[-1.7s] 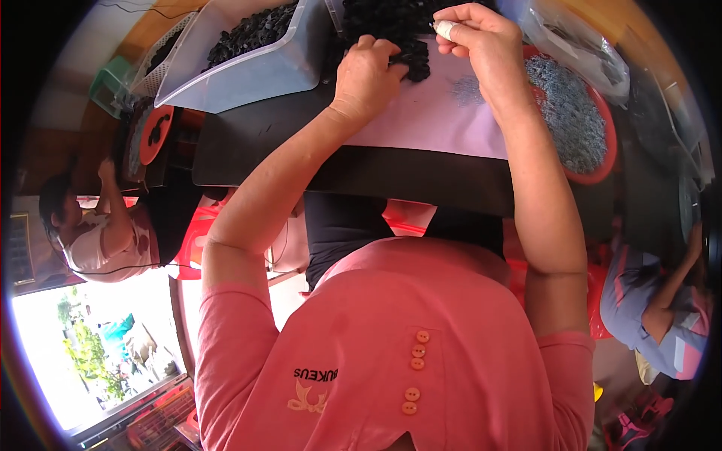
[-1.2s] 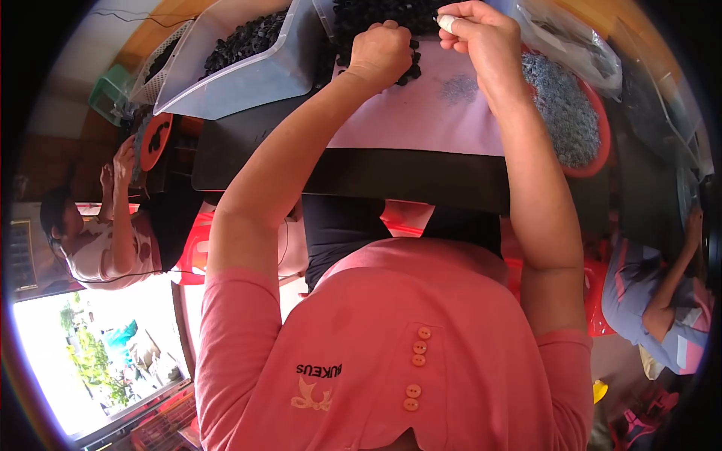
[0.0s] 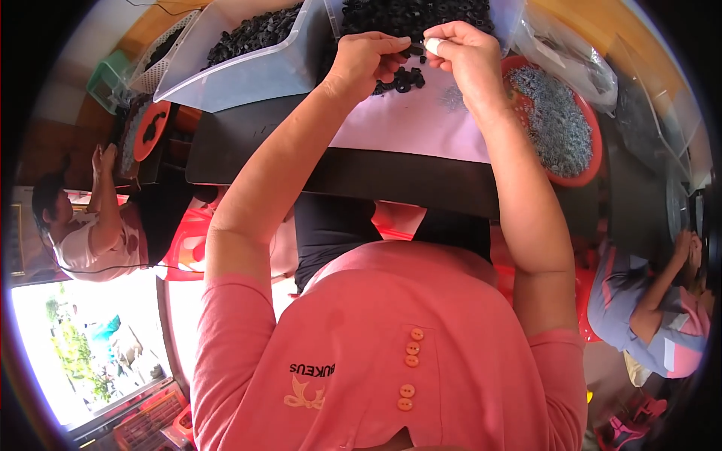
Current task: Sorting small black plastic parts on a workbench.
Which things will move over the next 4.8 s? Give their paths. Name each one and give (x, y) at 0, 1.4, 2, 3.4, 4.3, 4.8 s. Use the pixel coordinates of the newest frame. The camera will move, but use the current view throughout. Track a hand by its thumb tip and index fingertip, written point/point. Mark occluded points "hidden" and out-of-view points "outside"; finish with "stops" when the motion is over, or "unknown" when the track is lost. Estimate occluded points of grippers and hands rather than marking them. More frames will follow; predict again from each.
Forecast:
small black plastic clip: hidden hidden hidden (429, 53) (411, 47) (417, 46)
left hand: (406, 42)/(406, 49) (407, 60)/(410, 55) (414, 59)/(412, 57) (396, 44)/(395, 47) (404, 52)/(405, 50) (407, 53)/(405, 52)
right hand: (433, 42)/(425, 36) (421, 51)/(416, 41) (426, 49)/(417, 38) (435, 51)/(436, 47) (416, 42)/(415, 48) (425, 40)/(415, 38)

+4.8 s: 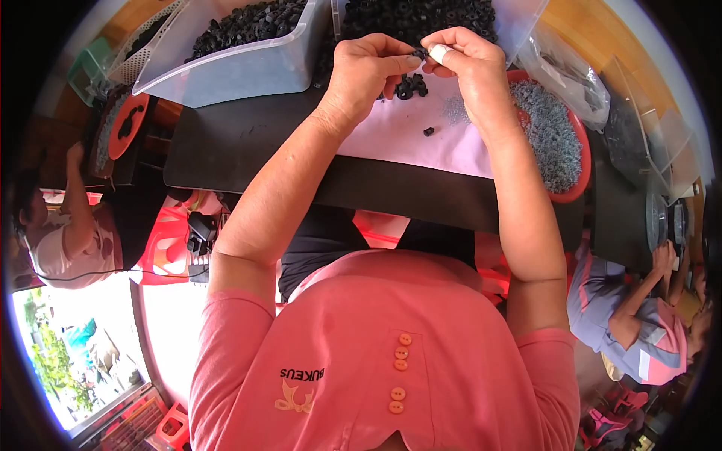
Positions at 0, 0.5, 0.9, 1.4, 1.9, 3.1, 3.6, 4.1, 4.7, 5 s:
small black plastic clip: (429, 132) (429, 132) (429, 132) (429, 132) (429, 132) (429, 132) (429, 132) (422, 121) (417, 120) (417, 120)
left hand: (413, 60)/(411, 58) (415, 58)/(414, 59) (421, 64)/(419, 62) (420, 72)/(416, 66) (416, 61)/(415, 62) outside (431, 129)/(427, 117) (417, 120)/(415, 112) (425, 91)/(429, 85) (424, 88)/(428, 83)
right hand: (435, 48)/(425, 45) (436, 53)/(424, 44) (443, 57)/(428, 40) (440, 62)/(416, 46) (435, 59)/(428, 30) (431, 104)/(428, 101) (474, 89)/(468, 80) (449, 97)/(443, 92) (462, 53)/(460, 53) (463, 67)/(460, 65)

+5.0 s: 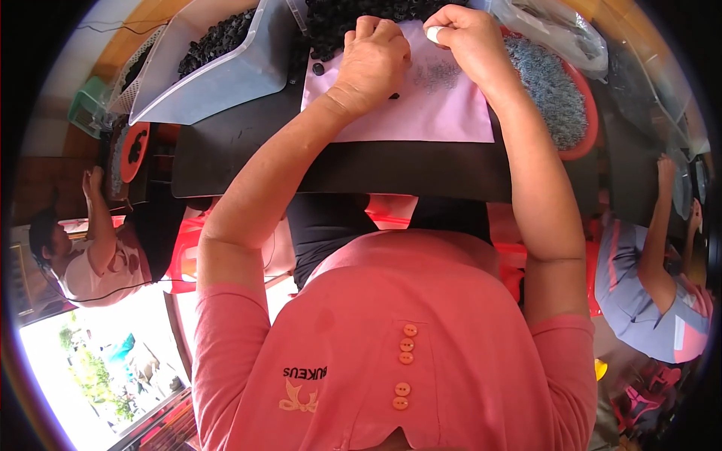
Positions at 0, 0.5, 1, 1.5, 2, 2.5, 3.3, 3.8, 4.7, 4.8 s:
black plastic ring part: hidden hidden hidden hidden (392, 31) (405, 34) (388, 47) (376, 37) (369, 47) (368, 47)
left hand: (400, 62)/(403, 57) (397, 42)/(393, 39) (372, 80)/(369, 65) (381, 82)/(383, 73) (383, 28)/(395, 23) (388, 27)/(399, 30) (379, 45)/(385, 45) (365, 41)/(370, 41) (359, 47)/(368, 46) (358, 47)/(365, 46)
right hand: (431, 33)/(430, 32) (412, 36)/(407, 33) (422, 32)/(419, 24) (422, 36)/(416, 29) (418, 35)/(406, 22) (424, 28)/(413, 14) (407, 43)/(369, 25) (391, 92)/(377, 86) (401, 394)/(347, 357) (404, 339)/(367, 323)

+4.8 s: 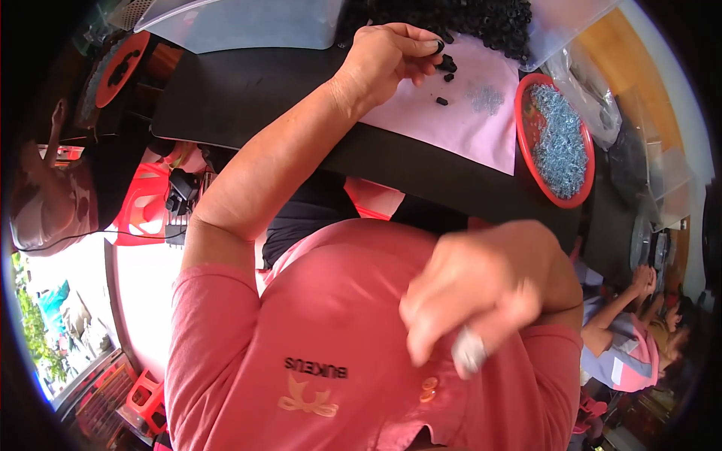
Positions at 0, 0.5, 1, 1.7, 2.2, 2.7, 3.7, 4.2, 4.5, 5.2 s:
small black plastic clip: (441, 101) hidden hidden (452, 37) (454, 42) (447, 48) (447, 51) (452, 46) (450, 57) hidden
black plastic ring part: (439, 46) (435, 39) (421, 27) (440, 42) (444, 45) (444, 52) (443, 54) (448, 48) (447, 58) hidden
left hand: (430, 42)/(435, 44) (426, 36)/(429, 37) (409, 24)/(416, 25) (434, 40)/(434, 41) (435, 43)/(437, 45) (439, 50)/(438, 50) (437, 54)/(434, 52) (439, 46)/(438, 53) (443, 50)/(438, 58) (448, 10)/(455, 6)
right hand: (466, 346)/(418, 329) (447, 102)/(446, 101) (398, 76)/(390, 69) (463, 37)/(454, 22) (467, 40)/(458, 24) (460, 49)/(449, 29) (457, 56)/(446, 28) (446, 56)/(459, 48) (443, 58)/(453, 57) (539, 46)/(541, 40)

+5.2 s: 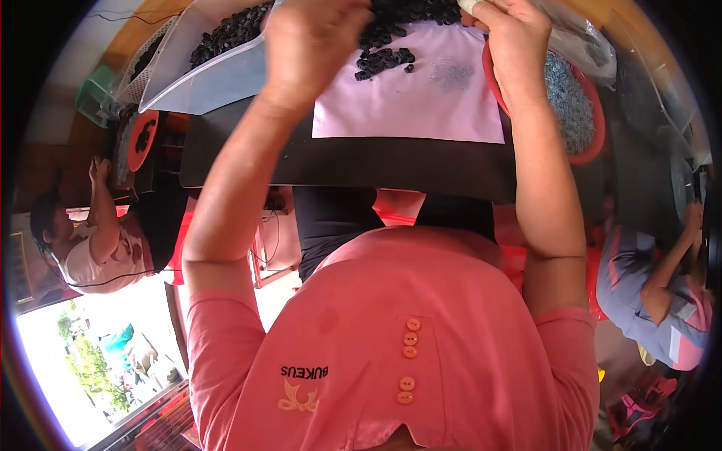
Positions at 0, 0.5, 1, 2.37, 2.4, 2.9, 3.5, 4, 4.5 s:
black plastic ring part: hidden hidden hidden hidden hidden (398, 46) (397, 53) (381, 48) (380, 40)
left hand: (357, 12)/(357, 6) (432, 52)/(434, 52) (426, 26)/(425, 25) (393, 61)/(390, 53) (393, 62)/(391, 54) (396, 55)/(397, 39) (395, 55)/(386, 34) (377, 48)/(369, 31) (375, 40)/(378, 42)
right hand: outside (467, 6)/(465, 1) (455, 12)/(450, 8) (429, 31)/(425, 26) (429, 32)/(424, 27) (427, 31)/(419, 29) (410, 42)/(402, 37) (390, 58)/(383, 43) (415, 46)/(405, 35)

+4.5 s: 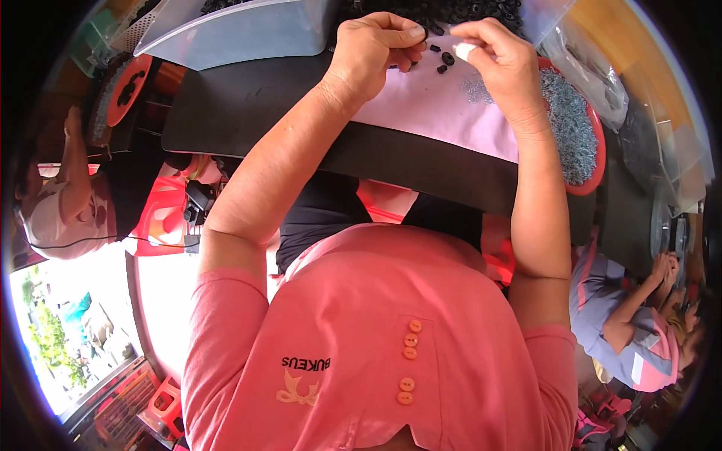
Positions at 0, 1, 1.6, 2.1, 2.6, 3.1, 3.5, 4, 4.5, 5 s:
black plastic ring part: (424, 34) (407, 20) (440, 40) (447, 47) (450, 54) (446, 53) (443, 51) (441, 55) (441, 49) (436, 43)
small black plastic clip: (441, 69) hidden (459, 36) (455, 44) (456, 51) (450, 52) (448, 48) (445, 53) (446, 48) (439, 46)
left hand: (421, 32)/(421, 35) (396, 16)/(406, 23) (433, 38)/(436, 38) (440, 45)/(441, 48) (443, 48)/(445, 54) (439, 51)/(440, 53) (440, 54)/(438, 51) (437, 56)/(434, 47) (440, 55)/(436, 46) (430, 39)/(431, 42)
right hand: (460, 50)/(453, 37) (393, 74)/(386, 62) (471, 38)/(458, 25) (468, 38)/(453, 27) (470, 42)/(455, 30) (461, 44)/(451, 31) (461, 46)/(447, 27) (460, 51)/(442, 37) (461, 45)/(446, 19) (443, 46)/(445, 22)

